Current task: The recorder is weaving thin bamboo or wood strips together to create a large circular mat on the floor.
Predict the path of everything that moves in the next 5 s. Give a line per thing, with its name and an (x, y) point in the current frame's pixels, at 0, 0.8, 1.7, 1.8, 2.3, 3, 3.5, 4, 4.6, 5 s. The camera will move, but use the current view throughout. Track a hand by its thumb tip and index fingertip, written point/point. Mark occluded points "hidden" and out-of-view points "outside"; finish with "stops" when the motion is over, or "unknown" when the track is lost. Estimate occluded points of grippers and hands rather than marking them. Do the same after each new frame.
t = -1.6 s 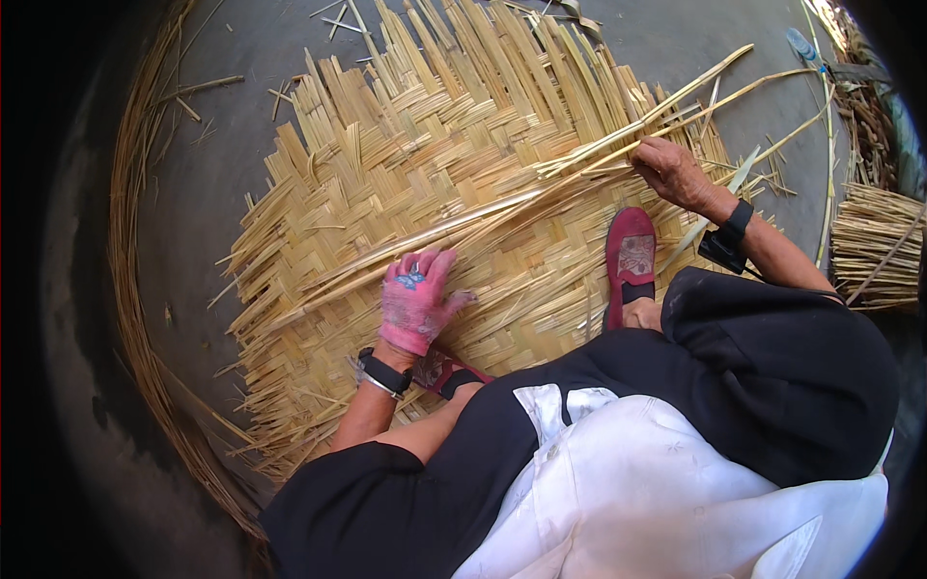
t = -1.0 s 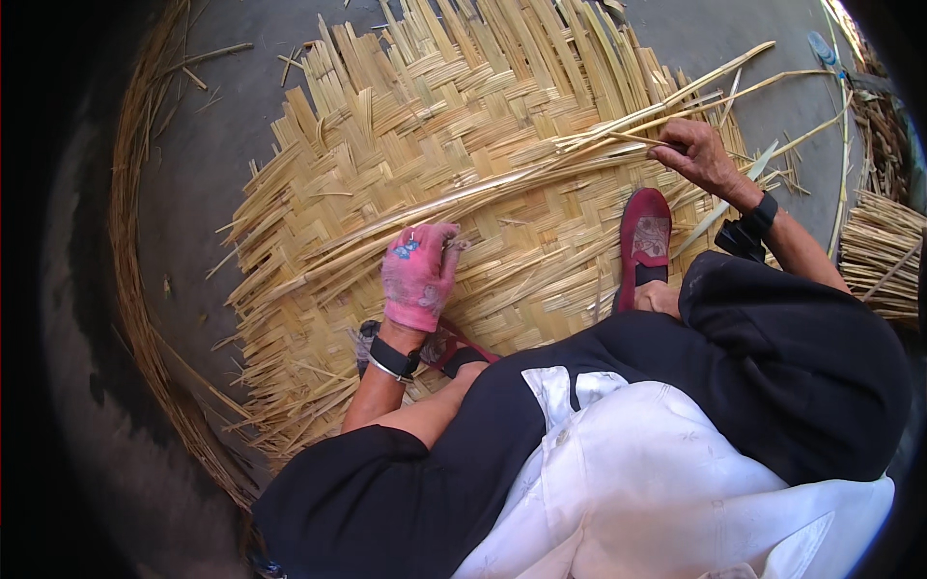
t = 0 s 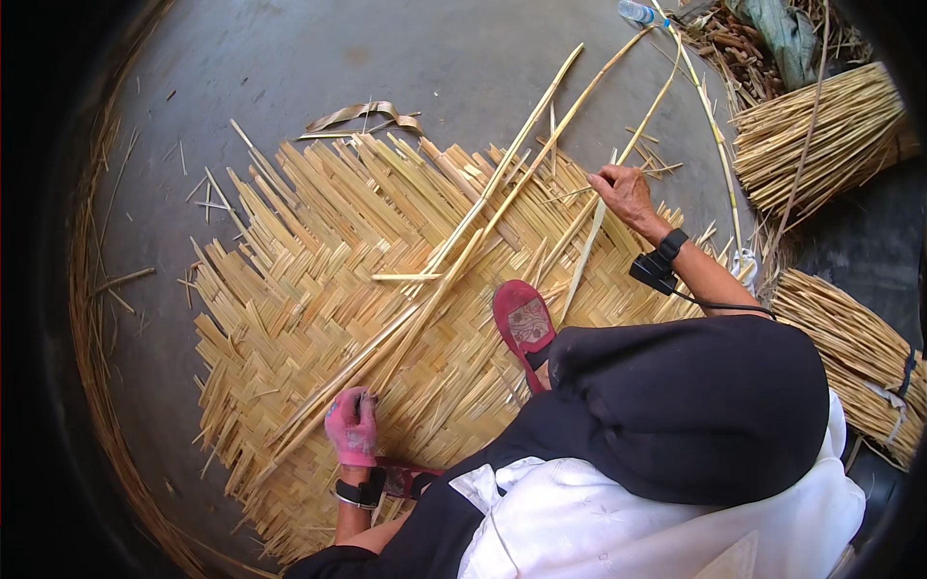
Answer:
long thin bamboo strip: (430, 308) hidden (340, 402) (344, 382) (402, 353) (379, 343) (385, 317) (378, 341) stops
short flat bamboo strip: hidden hidden hidden hidden hidden hidden hidden (442, 280) (289, 246) (242, 203)
left hand: (365, 397)/(363, 394) (430, 430)/(422, 419) (332, 405)/(329, 392) (341, 401)/(338, 388) (366, 403)/(363, 391) (345, 448)/(343, 442) (342, 420)/(338, 416) (345, 431)/(333, 417) (289, 337)/(274, 314) (277, 312)/(257, 292)
right hand: (589, 174)/(601, 185) (549, 255)/(546, 246) (491, 328)/(491, 320) (491, 331)/(491, 324) (425, 327)/(422, 312) (408, 239)/(418, 241) (495, 280)/(492, 276) (488, 279)/(487, 271) (314, 272)/(316, 273) (246, 221)/(249, 225)

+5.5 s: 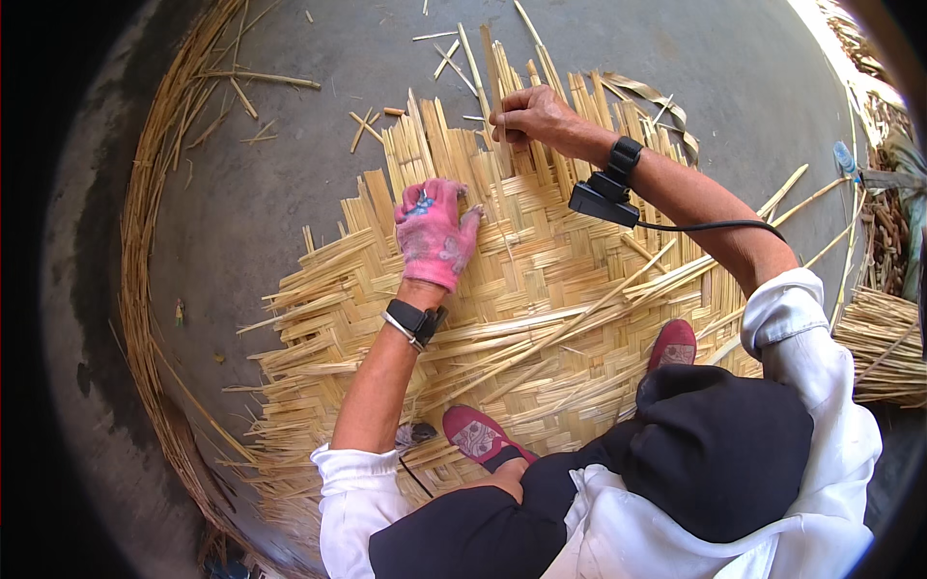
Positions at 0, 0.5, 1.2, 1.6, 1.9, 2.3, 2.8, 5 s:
short flat bamboo strip: (495, 98) (492, 124) (527, 246) (518, 221) (527, 205) (519, 185) hidden hidden
left hand: (475, 216)/(462, 192) (475, 218)/(463, 194) (491, 220)/(514, 182) (495, 221)/(513, 179) (496, 219)/(515, 180) (496, 216)/(520, 185) (509, 231)/(529, 197) (503, 506)/(503, 527)
right hand: (493, 111)/(495, 122) (499, 150)/(499, 151) (528, 228)/(532, 231) (515, 230)/(527, 237) (529, 219)/(535, 223) (540, 242)/(548, 232) (553, 253)/(555, 243) (481, 103)/(463, 98)

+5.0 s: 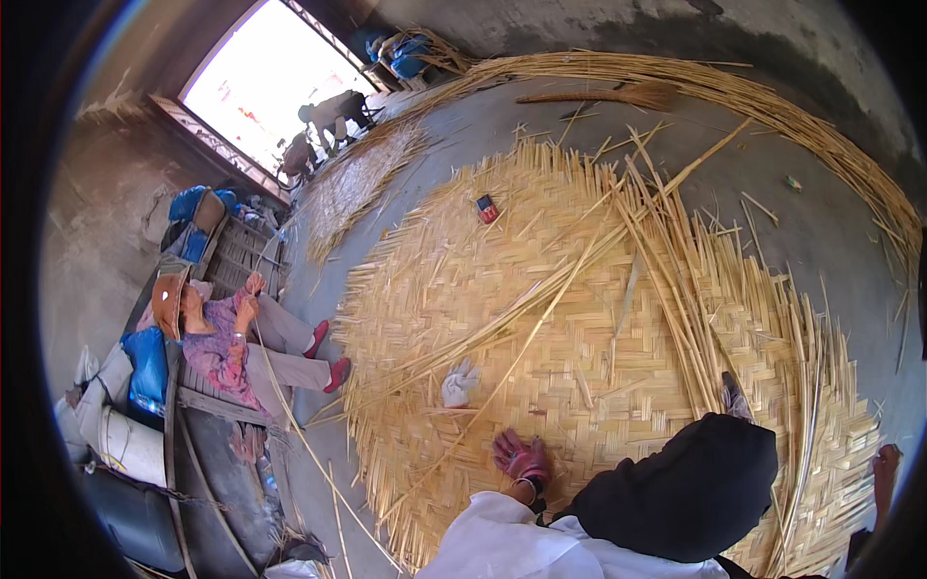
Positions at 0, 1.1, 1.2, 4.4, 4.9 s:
left hand: (540, 441)/(507, 431) (509, 515)/(506, 488) stops
right hand: (872, 478)/(877, 469) (713, 359)/(721, 372) (673, 361)/(684, 373) (278, 551)/(259, 529) (271, 549)/(254, 526)

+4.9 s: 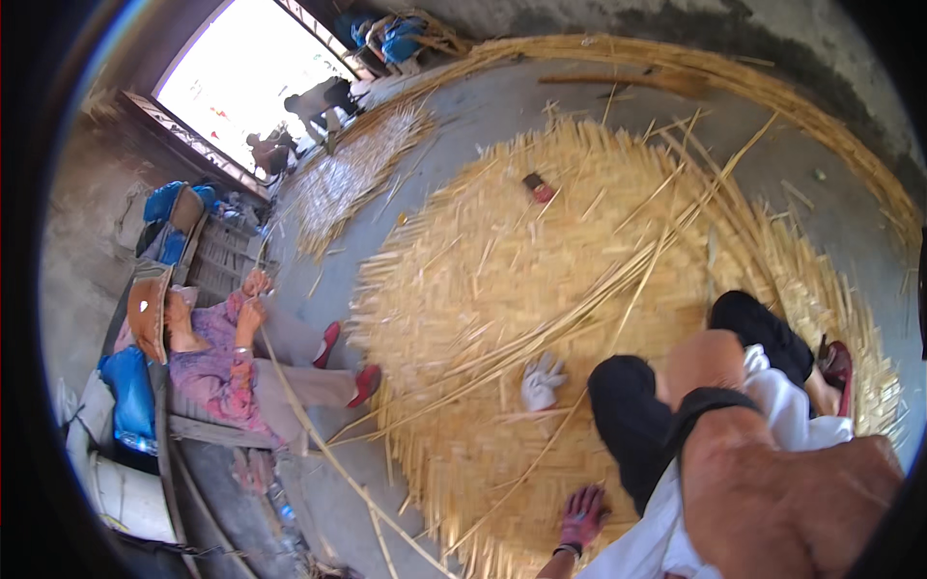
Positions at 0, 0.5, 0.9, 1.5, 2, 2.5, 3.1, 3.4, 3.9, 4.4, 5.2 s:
white work glove: (542, 382) (542, 382) (542, 382) (542, 386) (607, 220) stops
bunch of long bamboo strips: (562, 321) (562, 321) (562, 321) (562, 321) (562, 321) (549, 357) (558, 328) outside hidden (836, 347) hidden
left hand: (607, 513)/(600, 491) (605, 517)/(599, 495) (607, 522)/(603, 496) (610, 517)/(603, 492) (609, 516)/(602, 493) (611, 518)/(606, 493) (604, 513)/(599, 492) (600, 510)/(595, 490) (592, 507)/(588, 486) (594, 509)/(590, 488) (548, 391)/(522, 352)

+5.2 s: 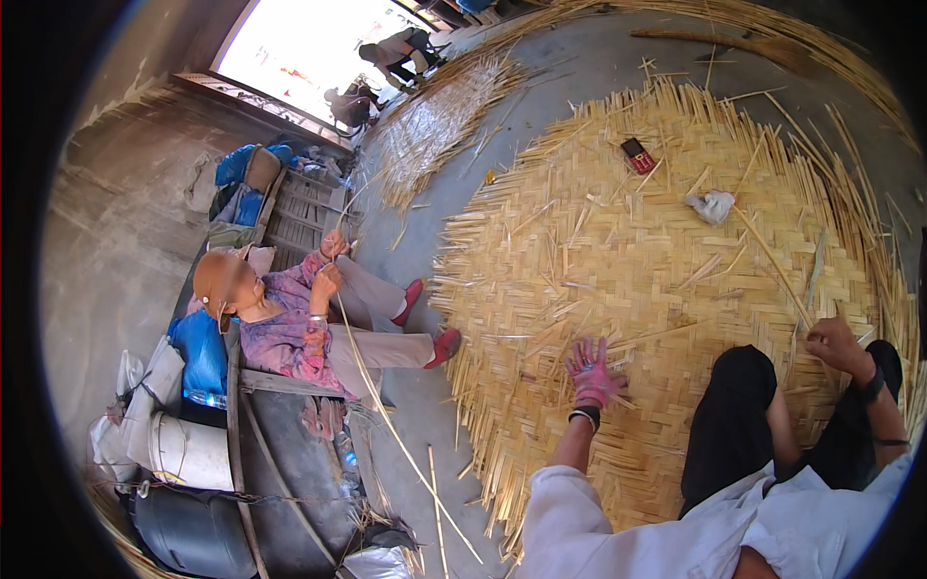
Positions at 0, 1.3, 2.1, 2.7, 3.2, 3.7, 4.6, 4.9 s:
left hand: (626, 383)/(607, 339) (590, 451)/(564, 441) (589, 452)/(560, 443) (593, 451)/(566, 443) (591, 449)/(564, 441) (606, 456)/(581, 451) (584, 450)/(558, 443) (583, 450)/(556, 444)
right hand: (808, 349)/(811, 344) (575, 308)/(575, 281) (574, 363)/(575, 360) (499, 389)/(494, 386) (502, 386)/(498, 383) (491, 467)/(492, 461) (657, 316)/(655, 308) (712, 218)/(712, 209)

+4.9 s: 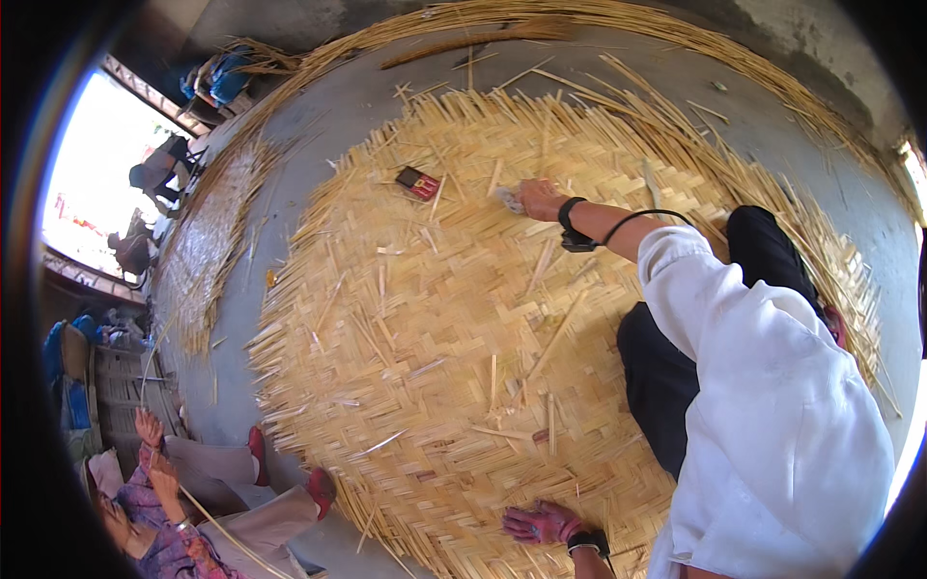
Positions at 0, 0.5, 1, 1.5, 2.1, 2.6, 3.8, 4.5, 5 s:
white work glove: (511, 200) (470, 485) (525, 465) (537, 247) (554, 362) stops
curved bamboo strip: hidden hidden hidden hidden hidden hidden hidden (659, 10) outside
left hand: (536, 502)/(505, 514) (537, 503)/(507, 514) (532, 499)/(502, 511) (535, 502)/(504, 512) (535, 501)/(502, 513) (533, 466)/(496, 473) unknown
right hand: (522, 208)/(519, 200) (488, 449)/(490, 443) (510, 453)/(520, 442) (543, 266)/(538, 258) (512, 316)/(511, 309) (466, 172)/(475, 170) (615, 119)/(616, 119) (707, 80)/(703, 75) (677, 9)/(674, 1)

